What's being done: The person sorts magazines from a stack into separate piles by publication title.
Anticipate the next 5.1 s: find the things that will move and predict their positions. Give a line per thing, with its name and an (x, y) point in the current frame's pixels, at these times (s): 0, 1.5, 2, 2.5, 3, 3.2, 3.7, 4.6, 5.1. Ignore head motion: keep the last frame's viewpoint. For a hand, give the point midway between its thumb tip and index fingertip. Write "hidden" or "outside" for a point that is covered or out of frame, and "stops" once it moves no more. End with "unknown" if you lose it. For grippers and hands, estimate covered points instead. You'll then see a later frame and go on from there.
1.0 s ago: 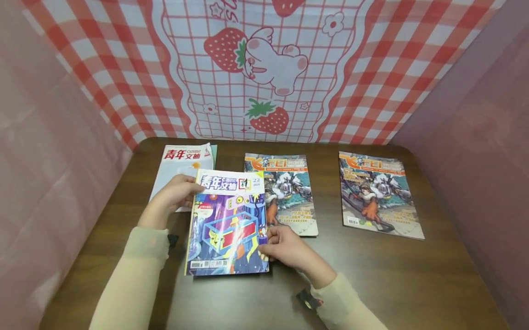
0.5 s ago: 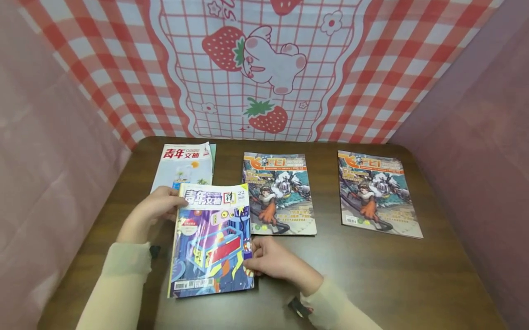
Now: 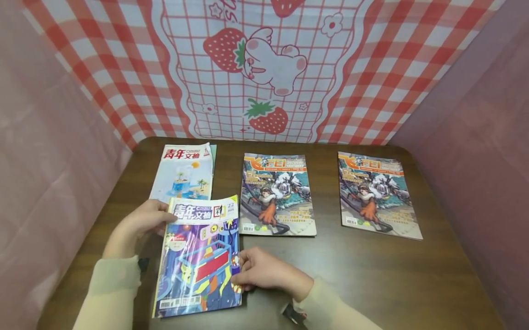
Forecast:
purple illustrated magazine, issue 22: (199, 253) (190, 268) stops
left hand: (184, 220) (170, 235) (166, 218) (184, 199) (207, 187) (218, 184) (238, 180) (247, 182) (250, 187)
right hand: (240, 277) (230, 292) (237, 277) (247, 253) (265, 227) (276, 217) (304, 195) (316, 188) (313, 191)

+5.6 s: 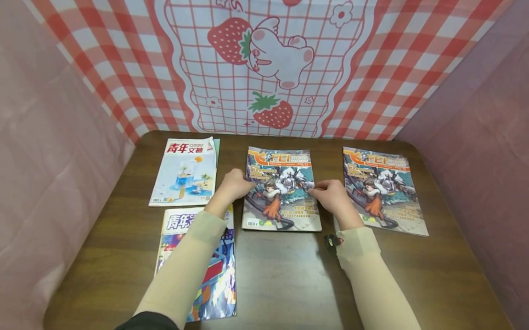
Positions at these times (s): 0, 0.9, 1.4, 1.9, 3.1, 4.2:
orange-titled FEI comic magazine: (281, 188) (282, 188) (282, 186) (284, 182) (309, 183) (340, 186)
left hand: (256, 185) (256, 180) (259, 179) (260, 175) (280, 174) (311, 172)
right hand: (317, 187) (317, 188) (317, 188) (319, 188) (343, 186) (377, 189)

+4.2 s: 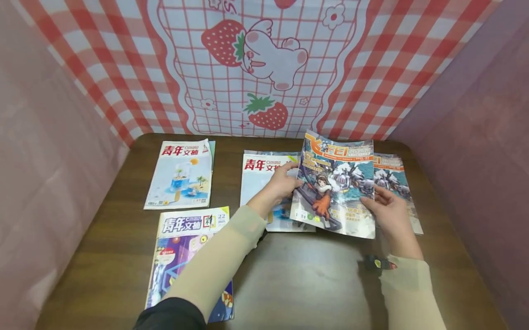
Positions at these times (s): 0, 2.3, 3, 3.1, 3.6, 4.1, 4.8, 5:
orange-titled FEI comic magazine: (336, 186) (377, 193) stops
right hand: (372, 189) (414, 197) (414, 196) (414, 197) (414, 198) (414, 200) (409, 190) (396, 185)

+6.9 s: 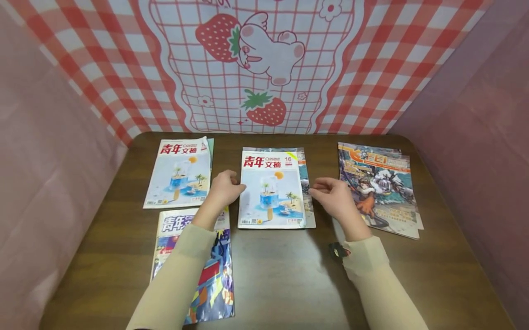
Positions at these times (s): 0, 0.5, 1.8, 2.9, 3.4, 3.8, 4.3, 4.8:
white magazine with blue popsicle cover, issue 16: (271, 188) (271, 188) (270, 187) (270, 187) (270, 183) (270, 178) (265, 176) (260, 175)
right hand: (317, 185) (311, 187) (305, 188) (304, 188) (304, 188) (304, 186) (299, 181) (293, 179)

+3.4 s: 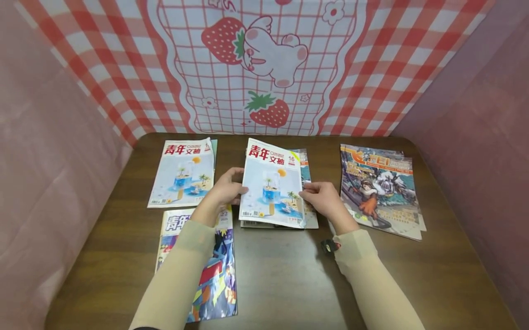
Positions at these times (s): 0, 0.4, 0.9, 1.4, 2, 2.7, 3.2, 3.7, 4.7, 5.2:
white magazine with blue popsicle cover, issue 16: (273, 183) (273, 179) (268, 176) (263, 175) (254, 174) (243, 174) (233, 171) (226, 171) (208, 166) (202, 167)
left hand: (252, 179) (251, 176) (245, 173) (239, 173) (231, 172) (220, 173) (210, 170) (203, 170) (187, 166) (183, 169)
right hand: (307, 188) (306, 187) (302, 182) (296, 180) (287, 178) (275, 177) (265, 173) (257, 173) (240, 166) (234, 167)

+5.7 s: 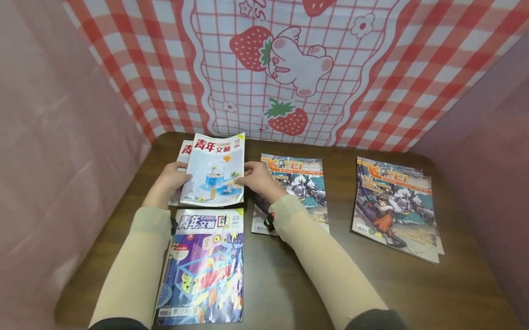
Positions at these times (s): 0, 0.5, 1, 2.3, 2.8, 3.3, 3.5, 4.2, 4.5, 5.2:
left hand: (196, 172) (193, 173) (189, 174) (203, 166) (232, 164) (249, 172) (252, 174) (259, 181) (259, 183) (263, 194)
right hand: (244, 172) (239, 175) (237, 176) (247, 170) (269, 166) (295, 172) (303, 175) (323, 183) (329, 187) (328, 193)

